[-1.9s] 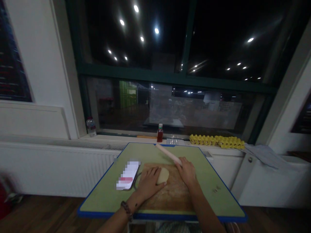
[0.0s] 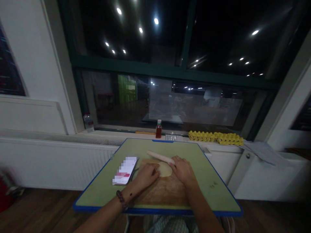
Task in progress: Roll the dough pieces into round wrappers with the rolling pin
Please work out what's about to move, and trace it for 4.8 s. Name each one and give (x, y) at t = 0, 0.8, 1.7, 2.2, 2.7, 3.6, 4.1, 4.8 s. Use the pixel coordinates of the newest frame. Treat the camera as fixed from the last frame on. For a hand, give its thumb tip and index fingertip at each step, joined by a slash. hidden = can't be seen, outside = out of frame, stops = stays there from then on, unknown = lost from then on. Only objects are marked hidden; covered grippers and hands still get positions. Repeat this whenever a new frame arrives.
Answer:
wooden rolling pin: (167, 160) (164, 170) (164, 167) (164, 172) (164, 169) (166, 164) (173, 155) (174, 160)
left hand: (158, 173)/(160, 169) (162, 158)/(161, 155) (160, 157)/(158, 149) (160, 164)/(162, 156) (160, 163)/(162, 154) (164, 155)/(165, 153) (160, 154)/(160, 147) (163, 164)/(161, 164)

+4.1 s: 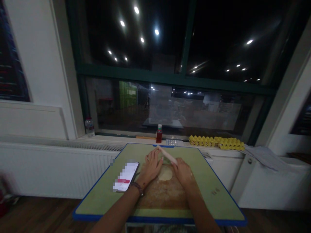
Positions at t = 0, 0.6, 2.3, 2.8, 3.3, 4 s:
wooden rolling pin: (173, 161) (175, 166) (180, 163) (181, 162) (180, 163) hidden
flat round dough wrapper: (165, 174) (164, 177) hidden (163, 174) (163, 181) (166, 183)
left hand: (161, 159)/(161, 152) (164, 170)/(162, 170) unknown
right hand: (175, 163)/(176, 163) (175, 166)/(178, 167) (179, 158)/(176, 157) stops

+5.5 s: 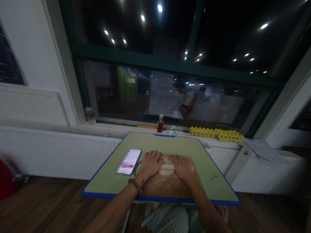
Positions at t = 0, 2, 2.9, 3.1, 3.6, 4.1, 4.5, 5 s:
wooden rolling pin: (171, 167) (169, 162) stops
left hand: (161, 159)/(161, 155) (159, 152)/(156, 149) (161, 153)/(158, 151) (158, 148)/(156, 145) (158, 149)/(156, 148) (159, 150)/(156, 150) (161, 153)/(158, 153) (161, 152)/(158, 148)

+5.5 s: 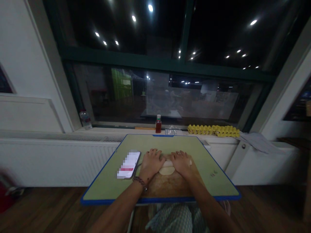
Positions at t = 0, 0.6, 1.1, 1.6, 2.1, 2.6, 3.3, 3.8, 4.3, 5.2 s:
wooden rolling pin: (169, 164) (168, 162) (169, 166) (169, 166) (168, 165) (169, 169) (169, 169) (168, 172) (168, 164) (167, 161)
left hand: (163, 157)/(161, 154) (163, 155)/(159, 149) (164, 160)/(164, 156) (163, 159)/(163, 154) (162, 161)/(163, 156) (162, 166)/(164, 159) (163, 166)/(164, 160) (163, 173)/(166, 163) (161, 157)/(163, 153) (161, 153)/(159, 151)
right hand: (173, 156)/(173, 156) (173, 155)/(172, 153) (175, 160)/(172, 157) (174, 160)/(171, 155) (173, 160)/(170, 156) (174, 164)/(170, 158) (173, 164)/(170, 158) (176, 172)/(170, 163) (171, 157)/(169, 154) (166, 156)/(167, 153)

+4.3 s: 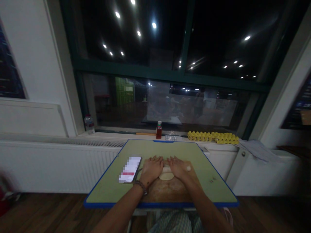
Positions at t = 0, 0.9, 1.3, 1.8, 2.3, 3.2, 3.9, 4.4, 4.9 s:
left hand: (162, 163)/(163, 158) (161, 159)/(159, 156) (162, 163)/(162, 163) (163, 161)/(161, 160) (161, 156)/(158, 156) (159, 153)/(156, 154) (159, 154)/(157, 155) (160, 155)/(157, 156) (162, 161)/(161, 161)
right hand: (171, 163)/(169, 160) (167, 162)/(167, 158) (169, 163)/(167, 162) (169, 161)/(168, 160) (168, 156)/(167, 157) (167, 152)/(169, 154) (168, 155)/(167, 155) (167, 156)/(167, 157) (168, 160)/(167, 160)

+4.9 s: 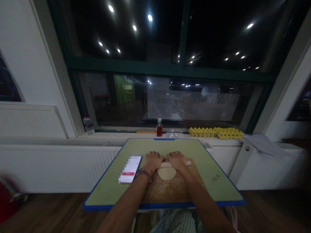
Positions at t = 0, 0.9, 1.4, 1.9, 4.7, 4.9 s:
wooden rolling pin: (170, 164) (169, 163) (169, 162) (171, 159) (173, 153) (173, 153)
left hand: (163, 159)/(162, 160) (162, 156)/(161, 157) (160, 153)/(159, 154) (158, 154)/(157, 145) unknown
right hand: (170, 158)/(168, 159) (166, 159)/(167, 155) (167, 160)/(168, 160) (167, 160)/(169, 158) (172, 153)/(171, 151) (172, 153)/(172, 151)

